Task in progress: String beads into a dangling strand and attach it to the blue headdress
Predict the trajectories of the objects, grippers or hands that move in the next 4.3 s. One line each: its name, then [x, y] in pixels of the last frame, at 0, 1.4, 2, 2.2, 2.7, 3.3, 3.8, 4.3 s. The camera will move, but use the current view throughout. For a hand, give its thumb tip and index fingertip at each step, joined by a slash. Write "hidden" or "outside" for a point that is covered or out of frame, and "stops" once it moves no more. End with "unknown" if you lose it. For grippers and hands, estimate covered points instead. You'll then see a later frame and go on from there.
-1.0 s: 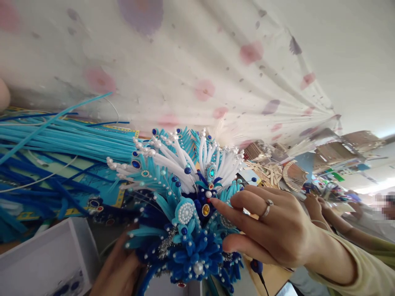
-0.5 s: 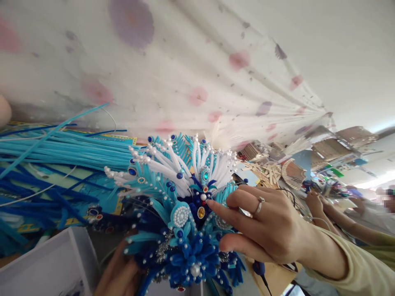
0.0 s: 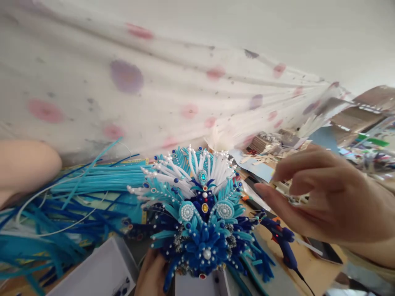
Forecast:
blue and white beaded headdress: hidden [190, 213] [191, 212] [191, 212] [192, 212] [194, 210] [195, 208] [197, 205]
right hand: [263, 185]/[286, 204] [232, 238]/[217, 211] [230, 236]/[218, 212] [230, 236]/[217, 211] [229, 237]/[217, 215] [224, 236]/[213, 213] [288, 250]/[273, 245] outside/[189, 295]

